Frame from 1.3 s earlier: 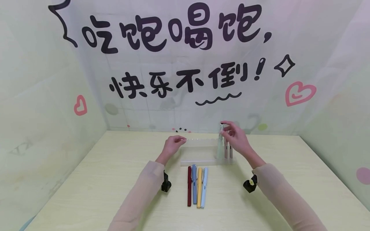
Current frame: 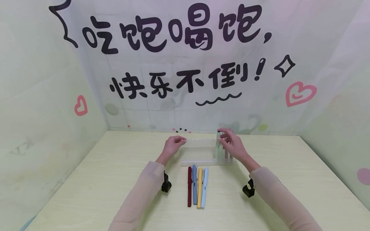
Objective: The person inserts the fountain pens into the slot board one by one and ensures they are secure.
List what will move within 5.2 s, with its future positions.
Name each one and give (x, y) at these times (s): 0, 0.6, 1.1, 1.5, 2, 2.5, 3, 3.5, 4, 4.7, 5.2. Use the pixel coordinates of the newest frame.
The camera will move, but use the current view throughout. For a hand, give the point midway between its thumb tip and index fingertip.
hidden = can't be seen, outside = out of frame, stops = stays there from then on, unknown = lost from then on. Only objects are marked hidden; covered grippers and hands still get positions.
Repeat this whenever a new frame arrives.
right hand: (213, 134) (212, 134) (211, 131) (211, 131) (211, 131) (211, 131) (210, 131) (214, 128) (213, 141) (201, 167) (198, 172)

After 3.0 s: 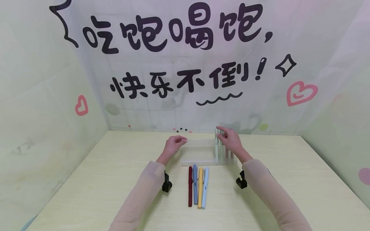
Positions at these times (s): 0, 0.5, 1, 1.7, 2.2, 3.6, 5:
light blue fountain pen: (205, 188) (205, 188) (205, 188) (205, 188) (205, 188) (222, 189) (217, 154)
right hand: (211, 131) (214, 128) (214, 141) (201, 167) (199, 172) (203, 173) (212, 134)

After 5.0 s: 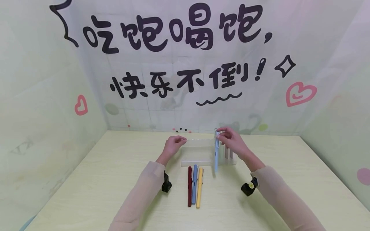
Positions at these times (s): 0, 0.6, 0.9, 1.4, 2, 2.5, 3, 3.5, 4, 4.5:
light blue fountain pen: (217, 154) (216, 143) (215, 142) (214, 144) stops
right hand: (211, 133) (214, 125) (213, 126) (211, 129) (208, 133) (208, 131) (207, 130) (206, 129) (206, 130) (208, 126)

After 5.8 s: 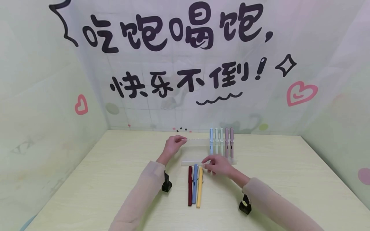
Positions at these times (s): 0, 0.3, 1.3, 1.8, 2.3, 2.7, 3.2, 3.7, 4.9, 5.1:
yellow fountain pen: (200, 187) (200, 187) (199, 189) (198, 187) (197, 185) (198, 180) (200, 175) (201, 172) (210, 153) (210, 149)
right hand: (198, 165) (196, 168) (198, 172) (200, 175) (204, 175) (206, 166) (206, 159) (206, 156) (205, 132) (205, 129)

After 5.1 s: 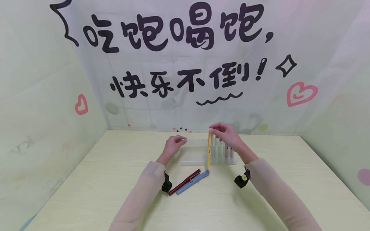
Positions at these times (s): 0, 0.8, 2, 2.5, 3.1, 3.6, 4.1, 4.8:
yellow fountain pen: (210, 150) (209, 142) (208, 144) stops

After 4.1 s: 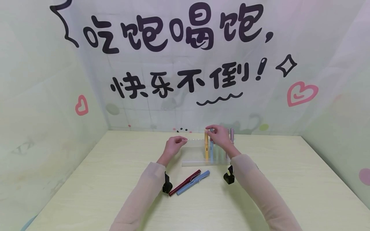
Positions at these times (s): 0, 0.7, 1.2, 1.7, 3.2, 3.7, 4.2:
slate blue fountain pen: (193, 183) (193, 183) (193, 183) (193, 183) (195, 181) (196, 177) (200, 174)
right hand: (200, 130) (201, 129) (205, 131) (203, 158) (203, 175) (204, 168) (206, 160)

